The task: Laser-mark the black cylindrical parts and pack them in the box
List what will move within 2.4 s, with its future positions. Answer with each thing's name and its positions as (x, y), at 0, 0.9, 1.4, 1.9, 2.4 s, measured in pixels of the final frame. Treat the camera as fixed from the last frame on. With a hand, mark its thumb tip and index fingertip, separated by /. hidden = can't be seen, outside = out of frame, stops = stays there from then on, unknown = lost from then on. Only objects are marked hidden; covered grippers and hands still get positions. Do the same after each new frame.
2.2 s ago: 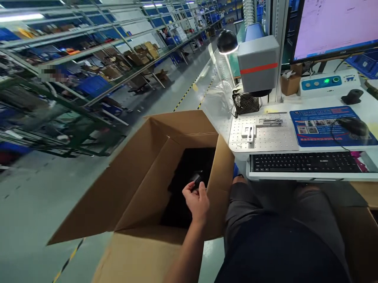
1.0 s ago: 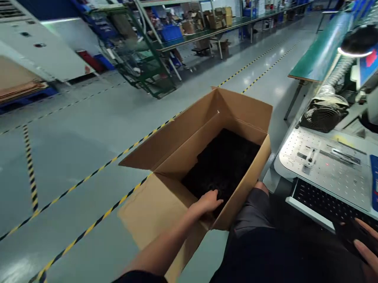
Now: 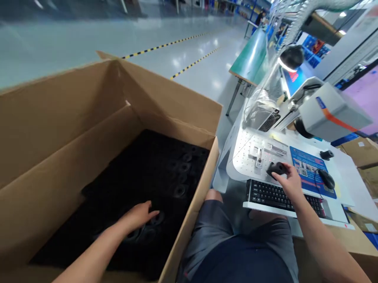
black cylindrical part: (278, 169) (272, 155) (272, 155) (276, 155) (276, 155)
right hand: (274, 173)/(281, 164) (269, 159)/(279, 149) (268, 159)/(275, 151) (286, 195)/(283, 188) (280, 211)/(276, 203)

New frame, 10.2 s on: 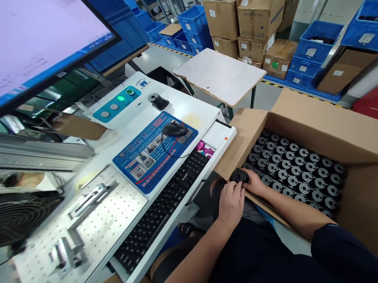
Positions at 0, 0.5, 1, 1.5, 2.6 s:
left hand: (241, 189)/(242, 183) (241, 184)/(239, 181) (216, 202)/(215, 199) (242, 183)/(241, 182) (240, 182)/(239, 180)

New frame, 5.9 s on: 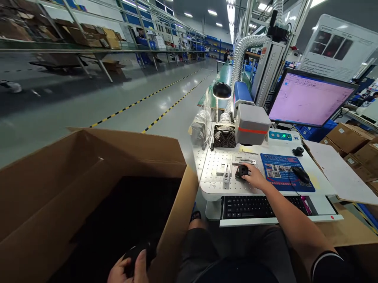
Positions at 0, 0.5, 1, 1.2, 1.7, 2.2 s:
right hand: (244, 176)/(241, 164) (238, 174)/(241, 165) (237, 173)/(242, 164) (237, 173)/(241, 165) (255, 215)/(254, 204) (254, 222)/(252, 209)

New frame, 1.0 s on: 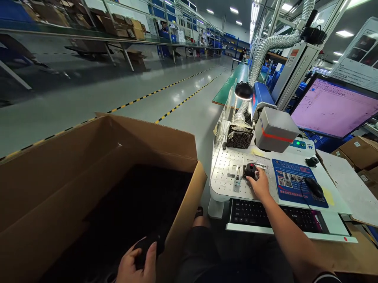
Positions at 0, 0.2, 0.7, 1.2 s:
right hand: (249, 176)/(255, 167) (248, 176)/(253, 168) (266, 223)/(265, 212) (263, 231)/(263, 216)

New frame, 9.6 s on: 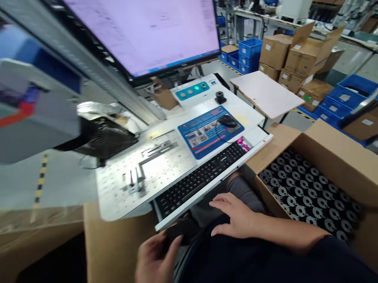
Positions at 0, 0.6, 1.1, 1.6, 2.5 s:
black cylindrical part: (181, 232) (153, 258) (146, 205) (143, 169) (143, 169)
left hand: (180, 236)/(167, 236) (156, 264)/(148, 242) outside outside outside
right hand: (213, 237)/(209, 204) (164, 264)/(146, 247) (143, 216)/(141, 195) (142, 177)/(141, 161) (142, 177)/(149, 158)

